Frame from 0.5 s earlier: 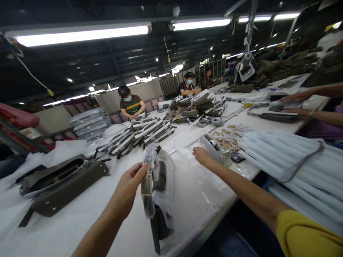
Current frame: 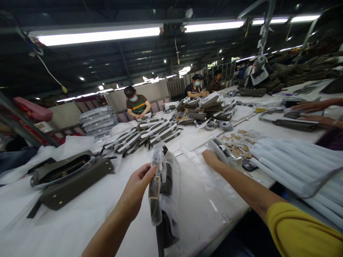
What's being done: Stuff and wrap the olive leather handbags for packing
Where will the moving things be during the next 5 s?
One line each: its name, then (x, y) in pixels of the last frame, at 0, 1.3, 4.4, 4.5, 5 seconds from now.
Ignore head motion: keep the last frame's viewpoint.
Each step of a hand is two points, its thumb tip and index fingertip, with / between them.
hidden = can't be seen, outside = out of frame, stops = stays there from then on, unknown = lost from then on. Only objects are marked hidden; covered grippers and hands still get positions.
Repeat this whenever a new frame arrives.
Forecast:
wrapped olive handbag: (165, 196) (188, 210) hidden (182, 188) (182, 206)
small cardboard strip: hidden hidden (220, 133) (220, 144) (215, 172)
left hand: (157, 165)/(162, 165) (174, 176)/(173, 167) unknown
right hand: (199, 154)/(200, 152) (250, 172)/(248, 174) (219, 130)/(217, 132) (219, 141)/(218, 143) (220, 173)/(222, 175)

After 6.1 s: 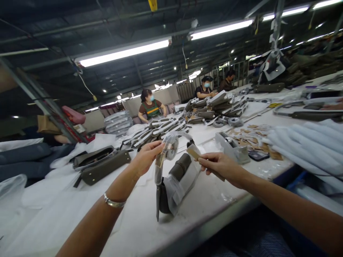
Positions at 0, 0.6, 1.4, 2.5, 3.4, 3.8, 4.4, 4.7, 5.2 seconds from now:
wrapped olive handbag: (177, 180) (174, 186) (174, 189) (175, 192) (180, 188) (185, 182) (184, 178) (184, 179) (179, 184)
small cardboard strip: (199, 158) (175, 155) (188, 161) (178, 159) (179, 160) (172, 158) (171, 158) (170, 156) (174, 157)
clear tape piece: hidden hidden hidden hidden hidden hidden hidden (249, 159) (198, 160)
left hand: (168, 144)/(172, 146) (176, 151)/(178, 147) (179, 154)/(165, 138) (177, 160)/(179, 156) (180, 165)/(179, 155) (174, 160)/(172, 154) (171, 159)/(169, 153) (169, 156)/(168, 152) (175, 158)/(174, 153)
right hand: (198, 162)/(197, 164) (175, 159)/(174, 155) (190, 152)/(184, 152) (183, 160)/(180, 160) (183, 163)/(179, 162) (223, 142)/(222, 143) (241, 142)/(241, 145) (242, 157)/(247, 160) (200, 162)/(200, 140)

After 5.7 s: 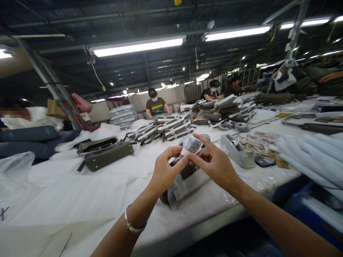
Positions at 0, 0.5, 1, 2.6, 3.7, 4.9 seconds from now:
wrapped olive handbag: (185, 180) (186, 179) (188, 180) (189, 174) stops
small cardboard strip: (185, 153) (185, 153) (186, 153) (176, 155) stops
brown cardboard tag: hidden hidden hidden hidden (272, 156) (243, 171)
left hand: (187, 157)/(184, 151) (186, 155)/(185, 151) (188, 158)/(186, 152) (190, 173)/(184, 153) (201, 186)/(205, 175) (236, 176)/(237, 176)
right hand: (190, 155)/(194, 134) (195, 155)/(201, 135) (190, 152)/(200, 129) (263, 137)/(263, 139) (273, 164)/(275, 161) (249, 164)/(239, 159)

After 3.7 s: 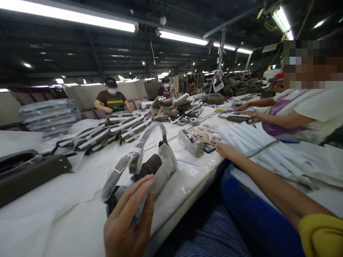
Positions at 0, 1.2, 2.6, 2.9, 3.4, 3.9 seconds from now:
brown cardboard tag: (213, 143) (193, 163) (199, 178) (194, 191) (157, 197) (138, 189)
clear tape strip: hidden (185, 187) (187, 189) (179, 193) (157, 202) (148, 197)
left hand: (150, 198)/(153, 183) (186, 172)/(188, 170) (169, 162)/(176, 165) (168, 160)/(175, 162) (158, 171)/(168, 175) (104, 174)/(108, 169)
right hand: (214, 149)/(215, 147) (197, 156)/(190, 153) (198, 177)/(192, 174) (194, 187)/(187, 185) (160, 203)/(156, 183) (133, 183)/(134, 190)

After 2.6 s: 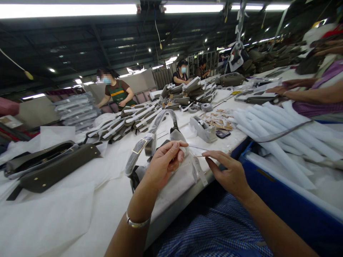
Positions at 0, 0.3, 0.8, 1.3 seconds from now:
brown cardboard tag: (210, 159) (205, 172) (170, 173) (154, 167)
clear tape strip: (198, 168) (191, 172) (170, 177) (163, 174)
left hand: (179, 143)/(186, 146) (178, 141)/(185, 143) (169, 150)/(179, 154) (125, 154)/(128, 152)
right hand: (209, 159)/(203, 156) (206, 168)/(199, 165) (174, 178)/(169, 162) (149, 162)/(151, 169)

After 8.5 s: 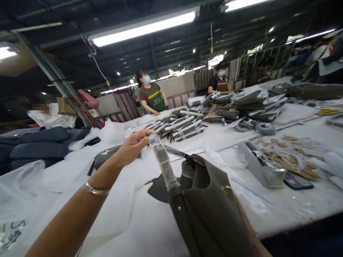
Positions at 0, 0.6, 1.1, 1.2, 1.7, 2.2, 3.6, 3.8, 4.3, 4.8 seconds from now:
olive handbag with open flap: (204, 207) (191, 207) (195, 199) (194, 197) (200, 204) (195, 201) (201, 208) (199, 209) (190, 205) (193, 208)
white wrapping sheet: hidden hidden hidden hidden hidden hidden hidden (198, 195) (190, 193) (193, 199)
left hand: (149, 138)/(155, 138) (172, 245)/(165, 214) (182, 230)/(175, 200) (188, 238)/(184, 202) (186, 230)/(195, 215) (203, 243)/(203, 214) (196, 226)/(199, 211) (196, 230)/(199, 211) stops

